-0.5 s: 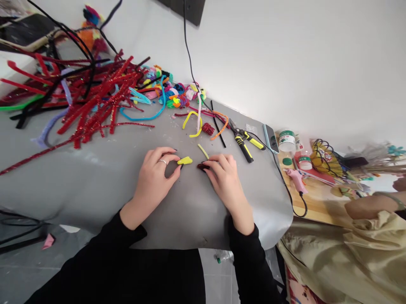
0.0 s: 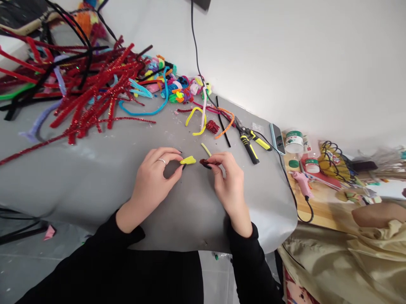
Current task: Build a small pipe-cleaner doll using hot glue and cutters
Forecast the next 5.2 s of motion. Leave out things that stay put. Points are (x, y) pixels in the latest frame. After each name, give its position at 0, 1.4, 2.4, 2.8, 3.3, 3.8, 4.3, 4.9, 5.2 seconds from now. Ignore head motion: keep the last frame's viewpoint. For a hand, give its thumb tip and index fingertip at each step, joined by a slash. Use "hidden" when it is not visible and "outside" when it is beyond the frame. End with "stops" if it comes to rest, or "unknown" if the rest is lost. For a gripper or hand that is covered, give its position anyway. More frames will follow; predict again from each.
folded yellow pipe-cleaner piece: (188, 160) (186, 162) (189, 160) (189, 160) (188, 162) (185, 161) (188, 167) (192, 179) (193, 179)
folded dark red pipe-cleaner piece: (205, 162) (189, 164) (190, 163) (190, 163) (189, 164) (190, 165) (189, 171) hidden hidden
left hand: (178, 162)/(183, 162) (179, 163)/(184, 160) (179, 161)/(184, 165) (178, 161)/(184, 165) (178, 161)/(184, 166) (184, 166)/(186, 159) (181, 173)/(183, 172) (184, 184)/(195, 189) (186, 184)/(193, 192)
right hand: (214, 162)/(206, 164) (195, 157)/(186, 165) (193, 161)/(188, 160) (192, 162)/(189, 164) (192, 162)/(189, 166) (193, 166)/(187, 166) (189, 175)/(187, 164) (194, 175)/(190, 180) (196, 174)/(193, 181)

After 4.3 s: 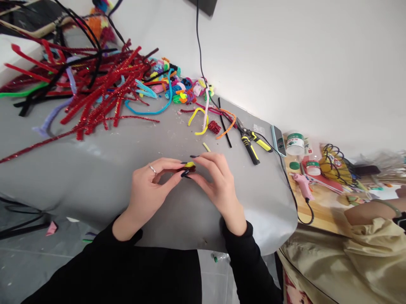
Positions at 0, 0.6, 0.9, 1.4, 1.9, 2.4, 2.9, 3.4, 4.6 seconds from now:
folded yellow pipe-cleaner piece: (190, 165) (194, 177) (194, 177) (196, 177) (202, 163) (198, 165) (199, 166) (199, 167) (194, 157)
folded dark red pipe-cleaner piece: (190, 169) hidden hidden hidden hidden hidden hidden hidden (195, 162)
left hand: (183, 171)/(185, 169) (185, 181)/(196, 185) (187, 181)/(195, 188) (188, 181)/(195, 184) (192, 167)/(197, 170) (190, 167)/(197, 170) (192, 169)/(197, 172) (192, 169)/(197, 172) (187, 162)/(188, 159)
right hand: (191, 173)/(189, 161) (196, 172)/(191, 177) (198, 171)/(194, 178) (199, 172)/(197, 177) (207, 159)/(203, 163) (202, 160)/(202, 178) (204, 162)/(204, 180) (202, 162)/(201, 178) (228, 160)/(221, 172)

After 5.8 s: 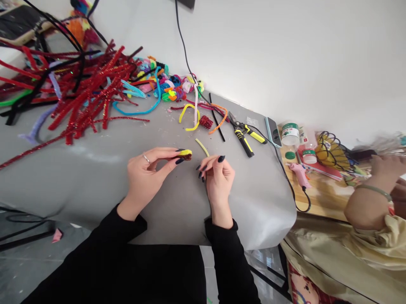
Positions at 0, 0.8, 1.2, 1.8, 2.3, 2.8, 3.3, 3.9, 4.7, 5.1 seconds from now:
folded yellow pipe-cleaner piece: (185, 152) (186, 153) (187, 156) (189, 159) (188, 161) (188, 164) (187, 164) (188, 163) (189, 162) (192, 163)
left hand: (179, 159)/(180, 154) (179, 159)/(181, 155) (180, 159)/(181, 158) (180, 160)/(184, 161) (183, 161)/(185, 161) (181, 162)/(185, 164) (179, 163)/(186, 163) (178, 158)/(181, 155) stops
right hand: (219, 154)/(204, 171) (200, 159)/(200, 171) (185, 164)/(187, 153) (187, 164)/(191, 159) (189, 165)/(191, 164) (190, 165)/(191, 165) (191, 165)/(191, 166) (186, 167)/(193, 150) (187, 164)/(189, 154) (187, 163)/(188, 155)

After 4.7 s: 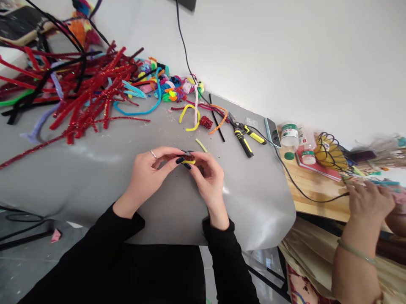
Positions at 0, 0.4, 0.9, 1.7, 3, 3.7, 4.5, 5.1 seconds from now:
folded yellow pipe-cleaner piece: (189, 162) (192, 163) (190, 161) (187, 159) (183, 150) stops
folded dark red pipe-cleaner piece: (189, 157) (190, 158) (188, 161) (188, 153) (183, 145) stops
long blue pipe cleaner: (151, 111) (151, 111) (151, 111) (151, 111) (199, 173) (215, 193) (190, 194) (183, 197)
left hand: (181, 158)/(183, 155) (182, 158)/(184, 155) (180, 161)/(183, 161) (181, 153)/(183, 150) (175, 171)/(182, 180) (176, 165)/(168, 151) (162, 163)/(164, 158) (173, 168)/(168, 159)
right hand: (187, 164)/(189, 154) (187, 163)/(189, 155) (189, 162)/(189, 162) (211, 157)/(207, 148) (211, 159)/(208, 141) (247, 168)/(243, 157) (231, 171)/(213, 170) (190, 173)/(172, 178)

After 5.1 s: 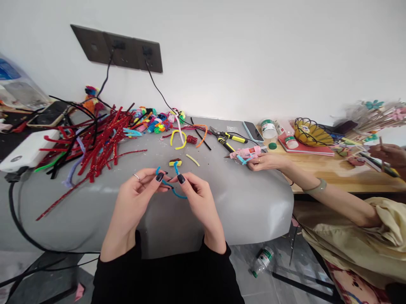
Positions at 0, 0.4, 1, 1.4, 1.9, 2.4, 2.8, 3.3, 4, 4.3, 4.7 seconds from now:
long blue pipe cleaner: (179, 196) (165, 174) (165, 179) (167, 178) (167, 180) (166, 180) (161, 180) (159, 180) (152, 186) stops
left hand: (165, 174)/(165, 172) (162, 174)/(162, 176) (163, 175)/(165, 175) (169, 175)/(170, 173) (169, 177)/(169, 172) (168, 177)/(167, 172) (158, 172)/(157, 170) (152, 170)/(151, 170) (143, 174)/(138, 175) (135, 178)/(127, 179) (135, 177)/(127, 179)
right hand: (178, 175)/(169, 185) (171, 181)/(161, 186) (169, 184)/(157, 188) (168, 185)/(164, 198) (166, 185)/(165, 198) (166, 184)/(165, 196) (165, 185)/(160, 195) (165, 184)/(161, 192) (170, 192)/(165, 190) (170, 192)/(163, 189) (173, 190)/(166, 184)

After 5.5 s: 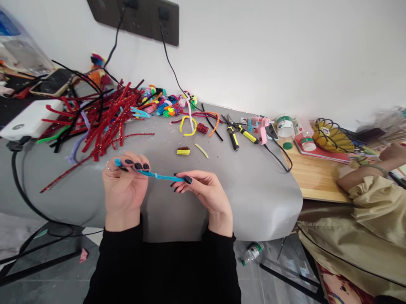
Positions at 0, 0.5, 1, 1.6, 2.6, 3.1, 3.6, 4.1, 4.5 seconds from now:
long blue pipe cleaner: (154, 176) (154, 173) (155, 172) (158, 171) (169, 166) (169, 167) (176, 170) (175, 171) (173, 171)
left hand: (139, 164)/(131, 166) (137, 164)/(130, 164) (136, 163)/(130, 163) (140, 161)/(133, 164) (176, 169)/(172, 162) (165, 160)/(159, 159) (173, 164)/(166, 162) (178, 170)/(174, 169) (169, 163)/(167, 165)
right hand: (185, 178)/(175, 176) (185, 178)/(178, 172) (186, 178)/(179, 172) (186, 178)/(180, 174) (172, 175)/(166, 178) (173, 175)/(165, 173) (175, 176)/(170, 174) (176, 173)/(169, 175) (174, 175)/(168, 177)

